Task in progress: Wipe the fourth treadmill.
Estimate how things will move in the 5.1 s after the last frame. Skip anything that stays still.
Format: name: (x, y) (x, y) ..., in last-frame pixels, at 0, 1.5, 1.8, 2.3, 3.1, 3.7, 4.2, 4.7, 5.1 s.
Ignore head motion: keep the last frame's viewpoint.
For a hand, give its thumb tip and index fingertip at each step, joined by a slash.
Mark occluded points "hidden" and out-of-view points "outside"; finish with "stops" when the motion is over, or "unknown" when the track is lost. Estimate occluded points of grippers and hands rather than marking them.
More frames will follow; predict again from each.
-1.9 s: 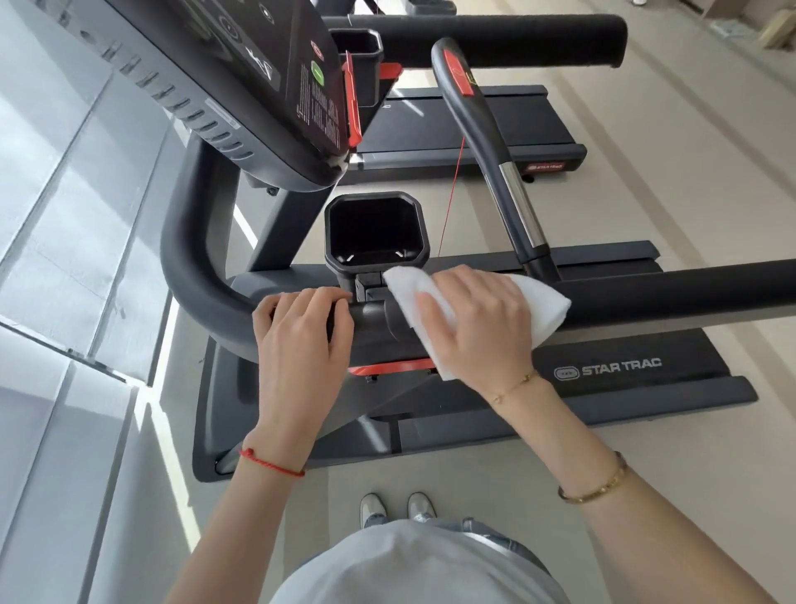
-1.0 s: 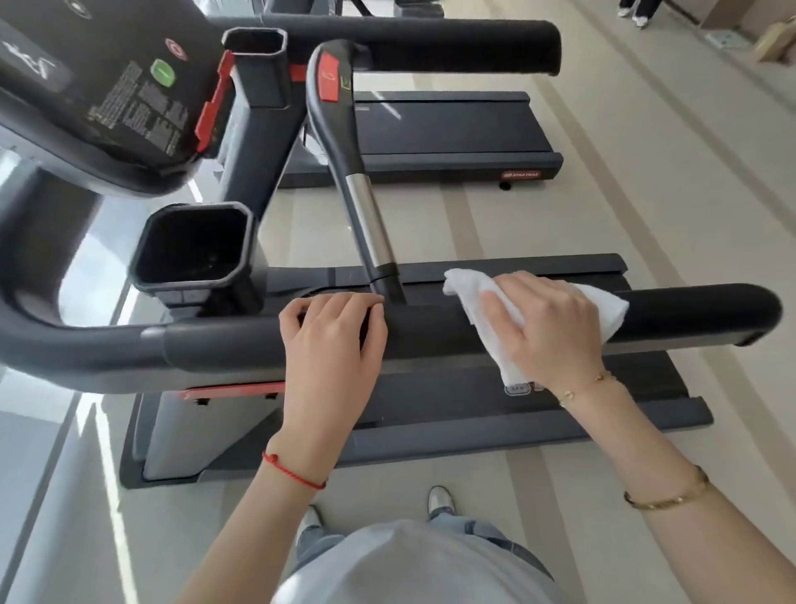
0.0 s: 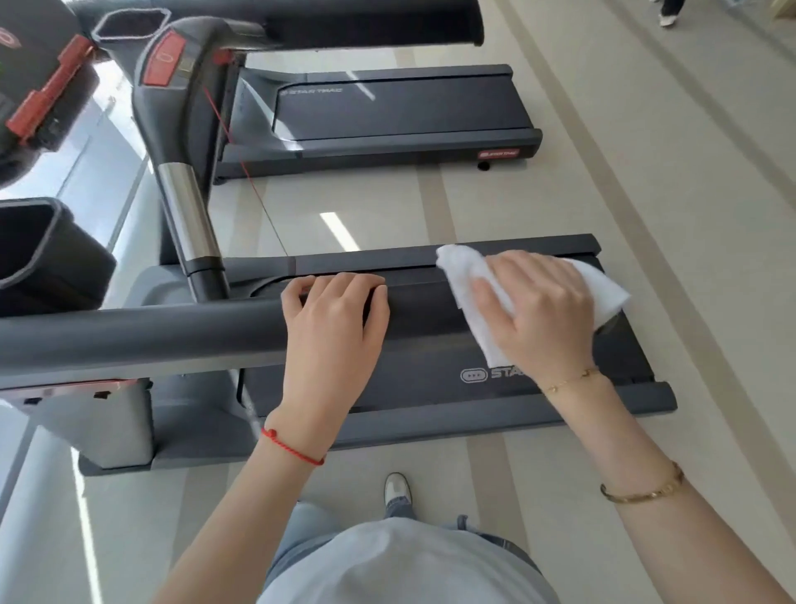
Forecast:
white cleaning cloth: (522, 299) (332, 316) (231, 322) (26, 335) (6, 214) (49, 221) (59, 229) (9, 222) (21, 226)
left hand: (372, 287)/(377, 289) (200, 312)/(210, 298) (81, 316)/(100, 305) outside outside outside outside outside outside
right hand: (487, 266)/(493, 276) (269, 308)/(285, 286) (159, 318)/(184, 291) outside/(2, 308) outside (25, 205)/(40, 179) (38, 219)/(57, 183) outside outside

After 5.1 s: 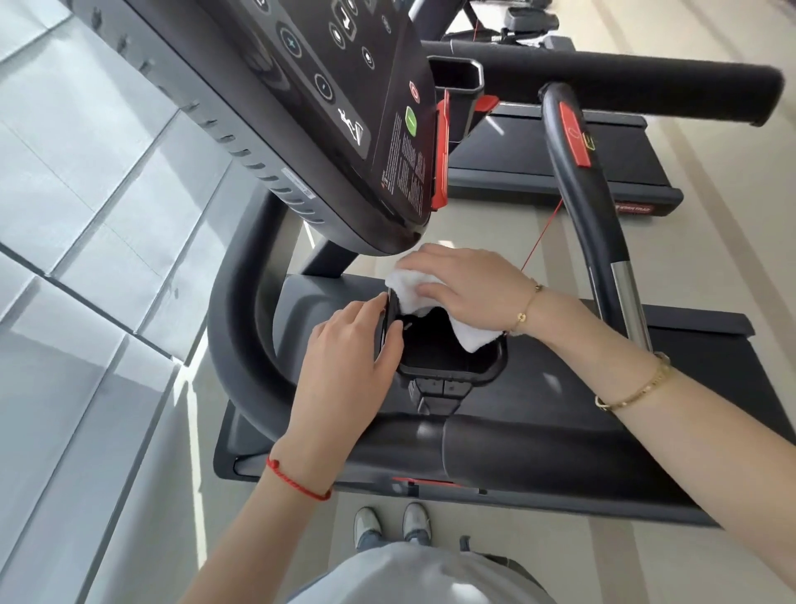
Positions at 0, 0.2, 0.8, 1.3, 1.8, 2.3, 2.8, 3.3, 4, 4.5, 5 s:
white cleaning cloth: (435, 301) (472, 310) (483, 339) (439, 300) (447, 300) (502, 360) (481, 388) (472, 385) (469, 303) (477, 307) (479, 321)
left hand: (396, 322)/(385, 295) (397, 324)/(385, 294) (398, 322)/(387, 293) (398, 322)/(387, 292) (398, 322)/(387, 293) (380, 329)/(386, 300) (370, 342)/(379, 315) (370, 342)/(382, 315) (398, 316)/(389, 286) stops
right hand: (424, 279)/(394, 262) (466, 294)/(457, 256) (477, 327)/(495, 282) (426, 281)/(410, 262) (433, 279)/(418, 256) (494, 343)/(478, 289) (459, 381)/(470, 374) (448, 379)/(460, 378) (456, 287)/(451, 265) (462, 290)/(461, 278) (471, 307)/(479, 274)

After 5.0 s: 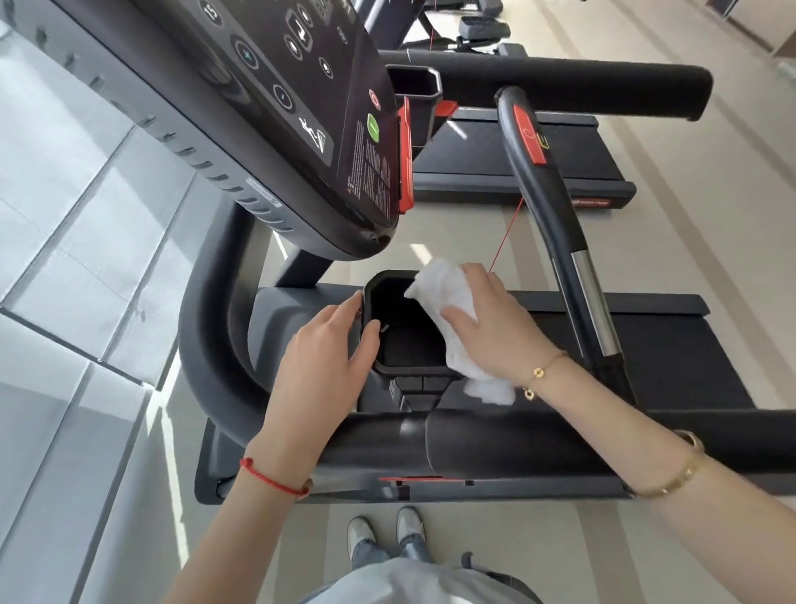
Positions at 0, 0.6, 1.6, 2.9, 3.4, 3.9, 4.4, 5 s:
white cleaning cloth: (453, 316) (453, 321) (447, 313) (439, 365) (441, 366) (458, 301) (408, 291) (433, 292)
left hand: (374, 321)/(361, 287) (374, 318)/(359, 278) (376, 320)/(363, 272) (353, 314)/(364, 289) (356, 321)/(362, 287) (374, 325)/(364, 280) (384, 323)/(373, 283) (383, 320)/(366, 276)
right hand: (444, 302)/(450, 270) (446, 306)/(453, 268) (438, 287)/(433, 265) (377, 375)/(387, 353) (387, 377)/(416, 369) (453, 277)/(442, 250) (404, 294)/(404, 267) (427, 287)/(418, 269)

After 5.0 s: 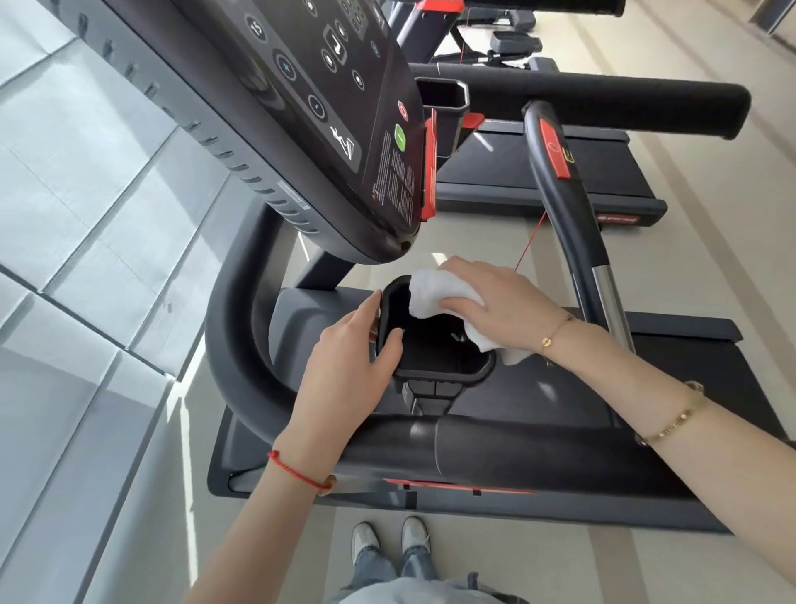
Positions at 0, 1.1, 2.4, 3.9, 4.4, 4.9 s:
white cleaning cloth: (450, 300) (468, 334) (460, 312) (481, 318) (448, 385) (427, 363)
left hand: (399, 325)/(386, 281) (399, 325)/(385, 284) (395, 328)/(383, 283) (391, 340)/(380, 293) (351, 341)/(383, 311) (334, 339)/(359, 306)
right hand: (444, 295)/(436, 277) (454, 326)/(478, 289) (450, 292)/(457, 272) (481, 290)/(474, 263) (413, 375)/(440, 374) (377, 359)/(397, 364)

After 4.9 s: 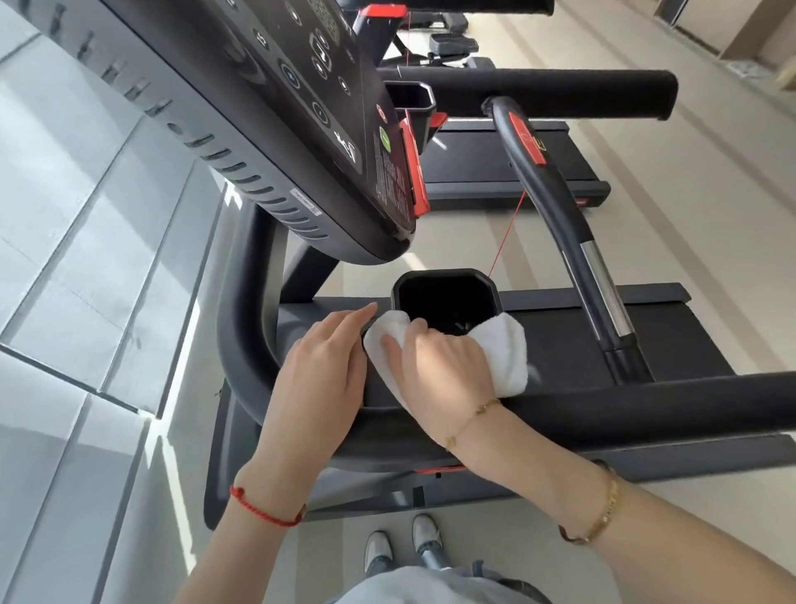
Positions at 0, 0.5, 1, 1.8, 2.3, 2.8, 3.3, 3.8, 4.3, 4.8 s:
white cleaning cloth: (445, 351) (445, 368) (466, 273) (462, 297) (480, 335) (480, 329) (450, 299) (491, 348) (474, 365) (474, 363)
left hand: (355, 339)/(374, 305) (357, 341)/(370, 306) (395, 314)/(384, 279) (403, 317)/(387, 283) (403, 316)/(388, 285) (404, 317)/(389, 284) (404, 319)/(389, 285) (389, 313)/(391, 285) (394, 315)/(395, 286) (395, 317)/(392, 285)
right hand: (396, 355)/(417, 356) (409, 367)/(436, 360) (457, 268)/(459, 229) (455, 283)/(447, 258) (473, 314)/(488, 283) (471, 313)/(482, 268) (440, 286)/(429, 260) (489, 326)/(463, 298) (455, 366)/(455, 352) (447, 365)/(464, 360)

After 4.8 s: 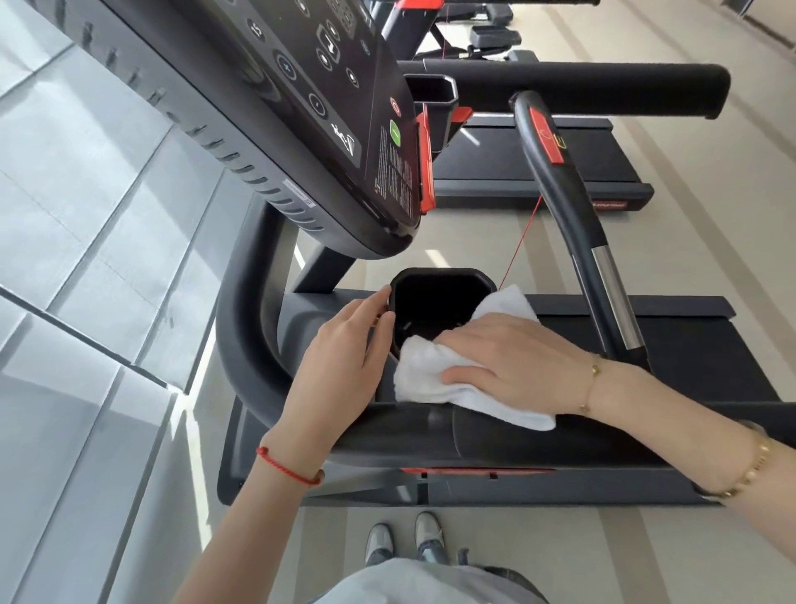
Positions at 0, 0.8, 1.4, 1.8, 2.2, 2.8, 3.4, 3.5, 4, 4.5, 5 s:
white cleaning cloth: (463, 366) (430, 296) (431, 295) (479, 325) (477, 331) (469, 307) (455, 364) (482, 363) (459, 363) (525, 426) (579, 423)
left hand: (386, 314)/(388, 281) (407, 310)/(391, 272) (400, 316)/(389, 272) (401, 315)/(387, 271) (401, 315)/(387, 270) (399, 317)/(387, 274) (370, 331)/(382, 301) (374, 332)/(384, 303) (378, 336)/(387, 305) (404, 385)/(421, 356) (463, 413)/(478, 388)
right hand: (433, 366)/(455, 362) (424, 283)/(415, 254) (426, 273)/(424, 263) (468, 294)/(477, 271) (469, 311)/(480, 274) (466, 289)/(457, 262) (428, 357)/(435, 353) (463, 369)/(462, 357) (440, 354)/(445, 353) (486, 417)/(486, 399) (533, 405)/(542, 397)

